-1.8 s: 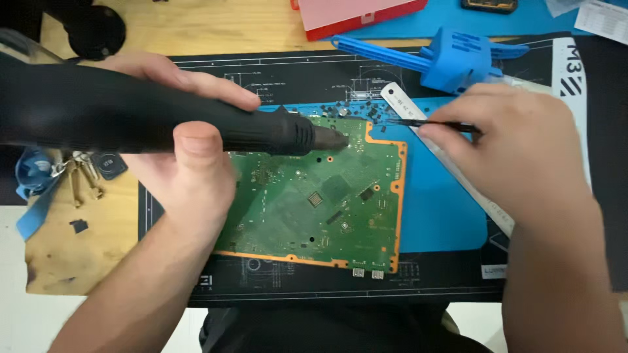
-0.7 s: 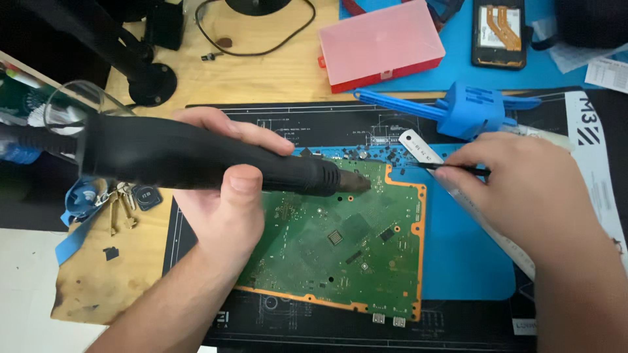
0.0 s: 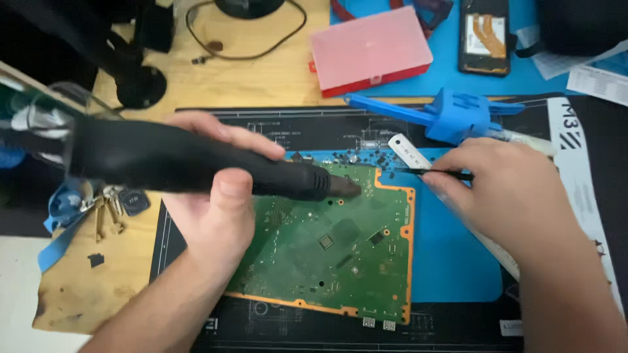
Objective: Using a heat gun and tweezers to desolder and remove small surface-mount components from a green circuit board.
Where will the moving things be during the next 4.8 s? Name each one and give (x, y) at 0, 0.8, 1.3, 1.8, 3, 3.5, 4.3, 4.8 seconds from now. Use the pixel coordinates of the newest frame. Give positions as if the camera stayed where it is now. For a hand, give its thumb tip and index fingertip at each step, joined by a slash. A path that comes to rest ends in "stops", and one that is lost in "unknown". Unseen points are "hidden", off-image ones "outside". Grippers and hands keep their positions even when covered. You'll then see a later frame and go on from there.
black heat gun: (201, 164) (195, 158) (215, 164) (186, 159) (191, 157) (189, 161) (180, 157) (182, 157)
black tweezers: (437, 174) (433, 169) (432, 171) (432, 170) (436, 172) (437, 193) (423, 198) (424, 198)
left hand: (235, 177)/(217, 136) (234, 174)/(215, 136) (217, 181)/(202, 141) (225, 173)/(208, 139) (222, 169)/(208, 135) (221, 174)/(205, 139) (216, 170)/(201, 138) (214, 169)/(201, 138)
right hand: (426, 179)/(436, 172) (424, 178)/(430, 168) (424, 178)/(428, 173) (423, 181)/(431, 168) (423, 184)/(435, 185) (419, 205)/(449, 216) (416, 217)/(419, 207) (418, 216)/(421, 205)

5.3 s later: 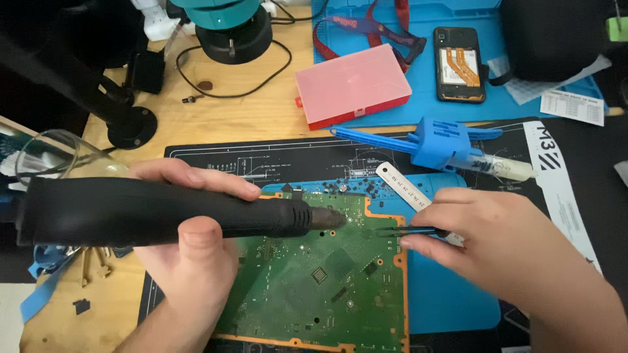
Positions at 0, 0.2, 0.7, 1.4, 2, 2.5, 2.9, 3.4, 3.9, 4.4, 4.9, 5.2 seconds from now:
black heat gun: (167, 214) (168, 213) (167, 209) (175, 215) (159, 214) (158, 211) (161, 210) (168, 210) (183, 213) stops
black tweezers: (414, 230) (414, 231) (415, 228) (413, 229) (413, 233) (413, 234) (413, 233) (411, 223) (408, 221) stops
left hand: (201, 231)/(190, 188) (199, 231)/(190, 186) (202, 226)/(191, 186) (204, 228)/(195, 186) (204, 228)/(190, 186) (203, 229)/(188, 185) (204, 224)/(191, 186) (212, 225)/(200, 182) (224, 236)/(208, 183) (229, 238)/(212, 183) (236, 235)/(214, 182) (236, 236)/(216, 181)
right hand: (411, 253)/(415, 238) (410, 251)/(415, 239) (411, 248)/(414, 235) (408, 248)/(414, 245) (414, 254)/(420, 242) (413, 258)/(420, 240) (414, 255)/(420, 240) (409, 240)/(407, 227) stops

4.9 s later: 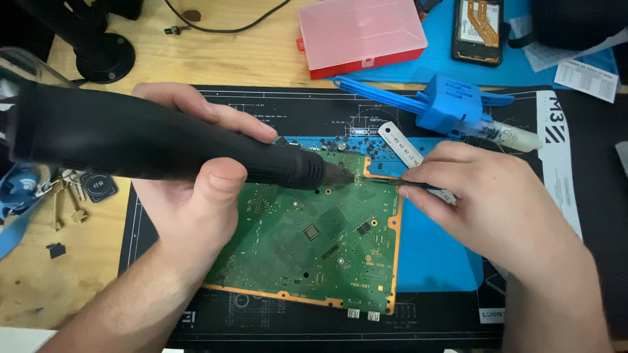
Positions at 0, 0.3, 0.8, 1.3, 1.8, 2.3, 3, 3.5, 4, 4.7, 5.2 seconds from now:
black heat gun: (172, 145) (173, 145) (170, 144) (166, 144) (169, 144) (200, 146) (192, 147) (166, 140) (140, 138) (145, 139) (134, 151)
black tweezers: (406, 182) (406, 182) (409, 179) (418, 166) (420, 167) (416, 165) (418, 165) (412, 193) (403, 184) (412, 183) (432, 188)
left hand: (233, 176)/(205, 118) (233, 178)/(208, 117) (232, 179)/(207, 118) (228, 176)/(205, 118) (230, 174)/(202, 118) (222, 172)/(198, 119) (214, 175)/(187, 117) (202, 164)/(185, 111) (197, 169)/(187, 114) (198, 165)/(183, 113) (165, 190)/(164, 118)
right hand: (407, 197)/(408, 191) (407, 199)/(406, 187) (411, 194)/(410, 186) (419, 177)/(421, 176) (417, 177)/(419, 175) (415, 174)/(418, 173) (415, 173)/(420, 174) (405, 211)/(415, 206) (398, 201)/(407, 192) (403, 200)/(408, 190) (426, 210)/(426, 189)

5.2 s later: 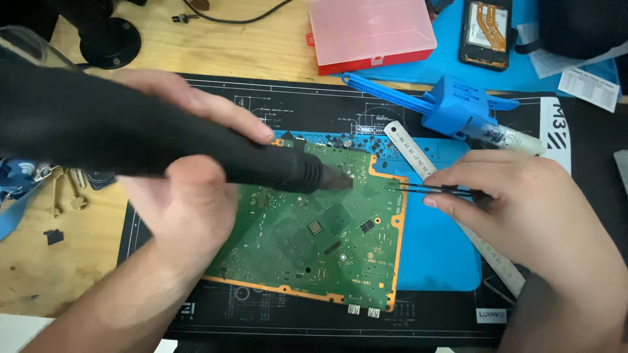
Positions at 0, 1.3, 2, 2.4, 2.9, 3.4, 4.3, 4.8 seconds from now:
black heat gun: (157, 137) (207, 147) (231, 163) (228, 162) (233, 171) (231, 175) (229, 169) (230, 161)
left hand: (192, 178)/(184, 106) (228, 190)/(213, 117) (294, 204)/(250, 137) (296, 202)/(249, 137) (282, 213)/(241, 142) (291, 224)/(245, 145) (291, 214)/(246, 141) (276, 204)/(235, 138)

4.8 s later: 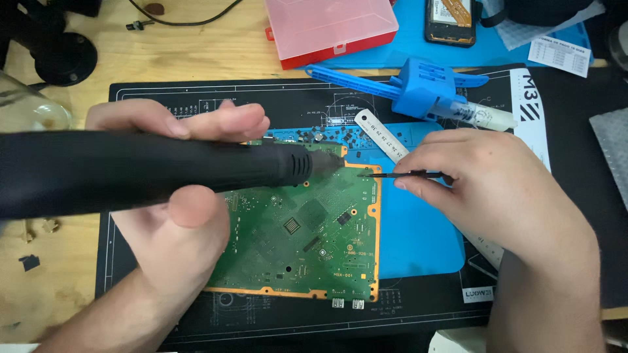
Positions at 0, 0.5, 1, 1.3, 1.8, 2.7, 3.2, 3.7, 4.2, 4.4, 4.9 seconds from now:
black heat gun: (152, 169) (159, 165) (162, 167) (163, 169) (162, 168) (162, 167) (221, 162) (209, 162) (217, 162) stops
black tweezers: (406, 175) (404, 175) (404, 174) (404, 174) (403, 176) (407, 172) (488, 135) (485, 144) (458, 145) stops
left hand: (196, 209)/(169, 144) (206, 203)/(186, 138) (214, 211)/(196, 140) (214, 211)/(202, 144) (214, 211)/(201, 143) (213, 207)/(196, 141) (190, 205)/(187, 140) (160, 151)/(173, 129) (183, 178)/(173, 134) (185, 196)/(175, 133) (178, 197)/(174, 135)
right hand: (400, 191)/(397, 183) (398, 191)/(397, 184) (397, 192)/(396, 183) (398, 192)/(397, 185) (397, 193)/(393, 183) (402, 191)/(399, 180) (477, 143)/(480, 142) (480, 151)/(483, 150) (453, 153)/(451, 148) stops

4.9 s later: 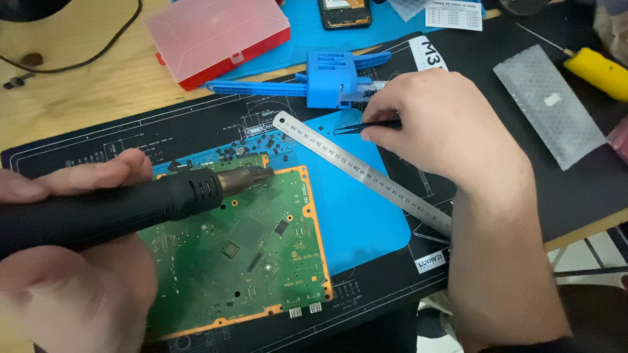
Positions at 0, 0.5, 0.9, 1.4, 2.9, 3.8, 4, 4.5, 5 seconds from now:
black heat gun: (88, 218) outside outside outside outside outside outside outside outside
black tweezers: (371, 126) (333, 173) (322, 171) (318, 170) (317, 169) (311, 167) (308, 164) (309, 160) (326, 144)
left hand: (2, 280)/(37, 197) outside/(21, 208) outside/(23, 198) outside/(22, 196) outside/(24, 198) outside outside outside outside
right hand: (368, 137)/(367, 130) (330, 189)/(331, 183) (324, 190)/(326, 173) (318, 185)/(319, 177) (314, 186)/(319, 179) (312, 186)/(312, 170) (311, 180)/(309, 165) (312, 175)/(310, 162) (325, 158)/(328, 148)

